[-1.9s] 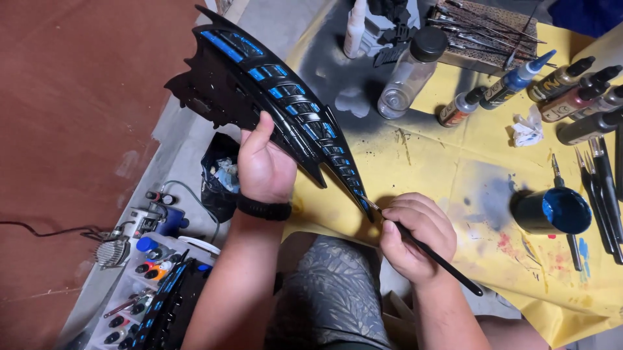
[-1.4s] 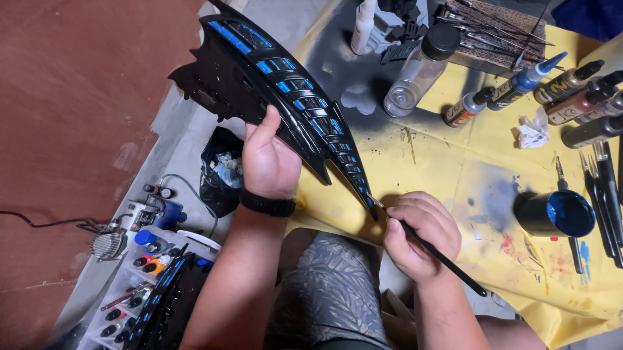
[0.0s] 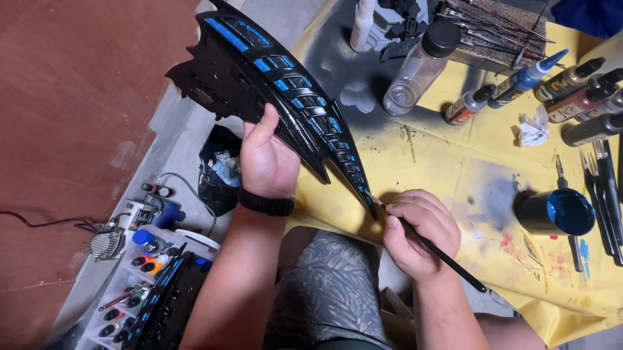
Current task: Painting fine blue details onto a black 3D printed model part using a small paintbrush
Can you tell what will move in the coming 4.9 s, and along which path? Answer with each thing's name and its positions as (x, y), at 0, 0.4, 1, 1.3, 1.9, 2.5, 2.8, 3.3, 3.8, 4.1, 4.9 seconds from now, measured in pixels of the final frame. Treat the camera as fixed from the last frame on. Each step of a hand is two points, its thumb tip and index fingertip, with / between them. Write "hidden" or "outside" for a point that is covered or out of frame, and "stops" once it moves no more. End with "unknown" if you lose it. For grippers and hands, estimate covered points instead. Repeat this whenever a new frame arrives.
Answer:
black wing-shaped model part with blue details: (275, 90) (276, 91) (275, 91) (276, 90) (275, 90) (271, 96) (270, 101) (270, 105) (268, 94) stops
thin black paintbrush: (430, 245) (431, 246) (431, 247) (431, 245) (441, 242) (467, 223) (468, 219) (466, 224) (449, 230) (441, 230) (437, 228)
right hand: (391, 212)/(388, 212) (391, 213)/(387, 213) (390, 215)/(387, 213) (391, 213)/(387, 212) (396, 212)/(395, 211) (437, 211)/(438, 200) (436, 206)/(436, 199) (435, 208)/(424, 203) (412, 208)/(403, 212) (404, 207)/(398, 212) (399, 205)/(392, 211)

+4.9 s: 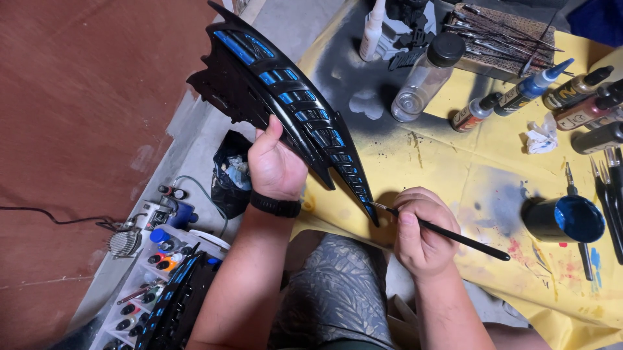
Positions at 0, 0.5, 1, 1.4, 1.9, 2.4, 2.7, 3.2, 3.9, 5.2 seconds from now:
black wing-shaped model part with blue details: (280, 103) (280, 102) (280, 102) (280, 104) (256, 122) (243, 126) (239, 132) (240, 138) (300, 123) (352, 149)
thin black paintbrush: (442, 231) (442, 230) (442, 230) (477, 240) (430, 225) (443, 251) (446, 261) (450, 264) (529, 294) outside
left hand: (275, 116)/(270, 95) (276, 116)/(272, 97) (274, 116)/(271, 97) (274, 116)/(271, 94) (254, 140)/(261, 113) (271, 170)/(266, 128) (271, 181)/(264, 145) (272, 183)/(265, 151) (282, 138)/(288, 104) (341, 146)/(347, 122)
right hand: (405, 209)/(398, 215) (406, 207)/(399, 215) (406, 207)/(400, 214) (453, 227)/(434, 220) (388, 225)/(420, 214) (397, 247)/(433, 240) (398, 254)/(436, 249) (405, 256)/(440, 253) (484, 264)/(514, 281) outside

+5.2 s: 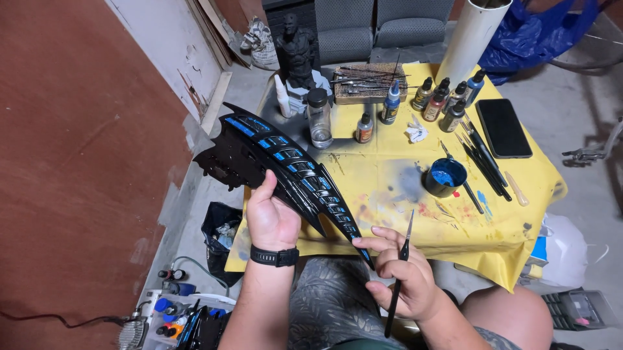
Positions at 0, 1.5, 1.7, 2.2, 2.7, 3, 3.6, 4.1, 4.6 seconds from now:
black wing-shaped model part with blue details: (280, 173) (321, 185) (325, 184) (327, 191) (282, 197) (256, 191) (245, 171) (242, 164) (248, 158)
thin black paintbrush: (399, 275) (518, 192) (496, 179) (495, 177) (472, 206) (399, 212) (311, 205) (309, 199) (309, 185)
left hand: (270, 173)/(273, 157) (317, 186)/(309, 160) (325, 190)/(318, 165) (322, 192)/(318, 167) (272, 194)/(272, 174) (243, 185)/(241, 167) (229, 162)/(229, 152) (230, 153)/(225, 148) (233, 149)/(231, 142)
right hand: (372, 286)/(384, 280) (498, 188)/(492, 182) (479, 175)/(474, 179) (478, 176)/(476, 177) (452, 205)/(462, 202) (375, 212)/(376, 205) (292, 208)/(293, 204) (286, 204)/(290, 200) (289, 188)/(291, 187)

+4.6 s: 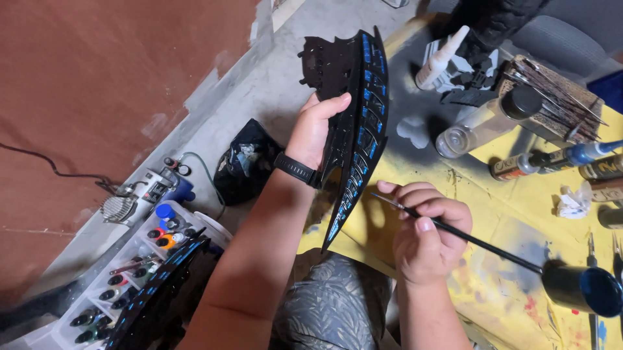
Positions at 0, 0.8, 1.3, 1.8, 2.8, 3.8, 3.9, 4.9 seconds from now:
thin black paintbrush: (459, 234) (435, 252) (411, 267) (411, 268) (404, 270) stops
right hand: (424, 218)/(422, 214) (396, 230)/(395, 225) (377, 242)/(379, 237) (375, 241)/(378, 234) (369, 240)/(374, 231) stops

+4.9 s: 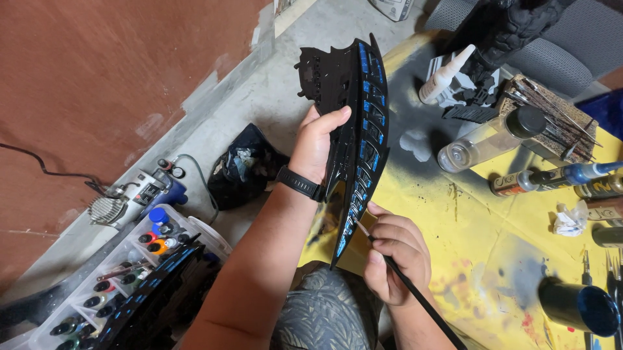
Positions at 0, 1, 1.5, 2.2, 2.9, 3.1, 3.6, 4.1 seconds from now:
thin black paintbrush: (412, 287) (419, 284) (425, 278) (428, 276) (429, 274) (428, 274) (429, 273) (434, 272)
right hand: (374, 256)/(379, 246) (377, 254)/(382, 247) (383, 250)/(384, 245) (385, 249)/(386, 243) (387, 249)/(386, 242) (385, 248)/(386, 242) (387, 248)/(385, 242) (394, 247)/(392, 242)

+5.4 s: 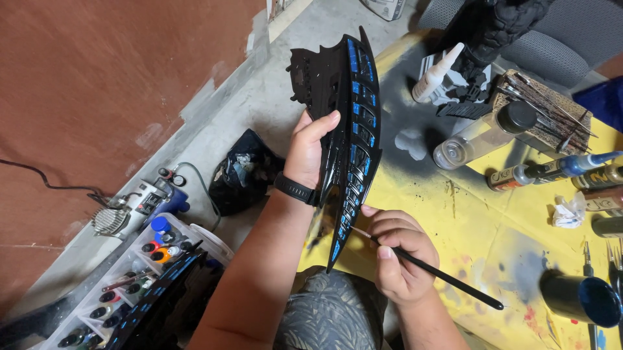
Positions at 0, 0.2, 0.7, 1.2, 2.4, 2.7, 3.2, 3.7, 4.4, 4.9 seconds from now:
black wing-shaped model part with blue details: (348, 132) (348, 133) (348, 132) (349, 133) (348, 132) (349, 133) (345, 139) (363, 162) (381, 187) (386, 181)
thin black paintbrush: (428, 268) (427, 269) (426, 269) (427, 268) (430, 267) (442, 264) outside hidden outside outside
left hand: (338, 115)/(336, 95) (338, 115)/(336, 96) (338, 115)/(336, 97) (337, 116)/(336, 97) (337, 115)/(336, 96) (338, 114)/(336, 95) (339, 117)/(339, 99) (371, 136)/(363, 111) (384, 173)/(381, 134) (385, 171)/(383, 134)
right hand: (384, 247)/(382, 244) (383, 247)/(380, 244) (382, 246)/(381, 243) (383, 246)/(380, 242) (387, 246)/(383, 242) (404, 248)/(401, 241) (525, 340)/(522, 318) unknown

